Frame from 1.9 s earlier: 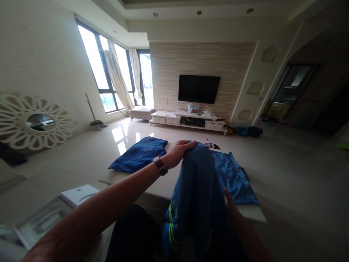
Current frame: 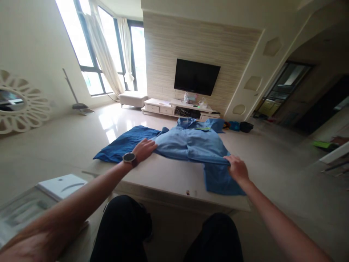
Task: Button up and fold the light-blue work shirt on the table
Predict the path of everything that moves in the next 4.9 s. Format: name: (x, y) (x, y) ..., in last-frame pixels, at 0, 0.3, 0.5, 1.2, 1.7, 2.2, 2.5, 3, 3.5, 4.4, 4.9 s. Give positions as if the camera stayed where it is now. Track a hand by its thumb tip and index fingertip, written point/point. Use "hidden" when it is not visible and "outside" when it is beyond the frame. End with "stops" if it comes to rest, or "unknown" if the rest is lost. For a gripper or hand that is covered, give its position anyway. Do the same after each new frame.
light-blue work shirt with yellow stripes: (192, 142) (182, 170) (181, 170) (182, 172) (181, 173) (180, 173) (181, 172) (181, 172) (179, 171) (178, 169) (178, 173)
left hand: (152, 148)/(155, 150) (149, 191)/(154, 190) (148, 194)/(152, 193) (148, 199)/(151, 197) (148, 195)/(150, 194) (145, 197)/(150, 195) (146, 197)/(151, 197) (147, 200)/(152, 199) (165, 210)/(169, 207) (180, 202)/(179, 204) (175, 209)/(176, 207)
right hand: (231, 164)/(223, 158) (214, 197)/(208, 193) (215, 201)/(209, 198) (215, 208)/(212, 206) (213, 208)/(212, 209) (214, 207)/(212, 210) (214, 207)/(212, 210) (214, 208)/(213, 210) (215, 209)/(213, 211) (224, 215)/(225, 220) (211, 207)/(212, 212)

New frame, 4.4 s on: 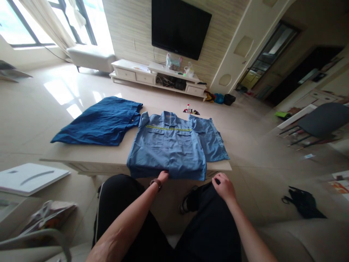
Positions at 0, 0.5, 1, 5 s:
light-blue work shirt with yellow stripes: (168, 144) (175, 149) stops
left hand: (172, 173)/(171, 174) (168, 180)/(168, 178) (154, 245)/(160, 242) unknown
right hand: (213, 178)/(214, 181) (202, 174)/(203, 177) (206, 176)/(207, 179) unknown

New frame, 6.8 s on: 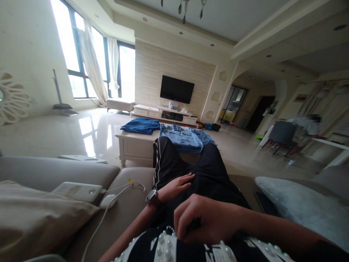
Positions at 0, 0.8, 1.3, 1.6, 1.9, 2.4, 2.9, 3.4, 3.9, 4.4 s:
right hand: (187, 260)/(189, 251) (191, 256)/(189, 238) (189, 233)/(185, 228) (189, 232)/(192, 236) (201, 249)/(206, 256) (197, 251)/(188, 236) (185, 218)/(182, 218) (193, 233)/(192, 237) (207, 257)/outside (198, 239)/(190, 233)

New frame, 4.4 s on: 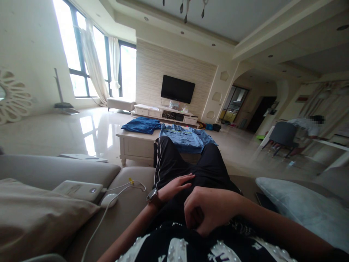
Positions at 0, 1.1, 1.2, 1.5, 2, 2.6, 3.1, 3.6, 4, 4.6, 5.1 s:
right hand: (199, 238)/(191, 233) (199, 240)/(199, 245) (202, 247)/(205, 251) (198, 233)/(200, 234) (194, 228)/(193, 228) (204, 238)/(202, 243) (214, 245)/(219, 251) outside/(206, 242) (206, 240)/(209, 234) (209, 245)/(200, 238) (213, 242)/(212, 245)

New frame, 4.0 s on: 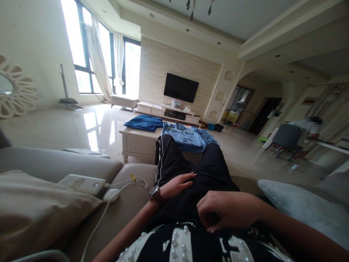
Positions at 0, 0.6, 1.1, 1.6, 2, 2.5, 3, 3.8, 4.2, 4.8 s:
right hand: (208, 238)/(211, 232) (211, 243)/(202, 236) (215, 240)/(214, 243) (205, 199)/(208, 205) (212, 244)/(200, 225) (200, 209)/(198, 209) (200, 232)/(196, 235) (209, 243)/(211, 245) (206, 238)/(204, 235) (206, 236)/(206, 244)

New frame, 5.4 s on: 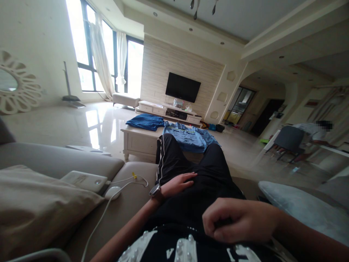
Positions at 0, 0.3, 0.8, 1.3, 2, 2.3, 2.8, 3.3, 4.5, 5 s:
right hand: (213, 243)/(217, 248) (221, 243)/(211, 234) (216, 223)/(214, 221) (217, 237)/(216, 246) (220, 247)/(207, 234) (203, 208)/(202, 212) (205, 237)/(204, 240) outside (198, 245)/(198, 246) outside/(204, 249)

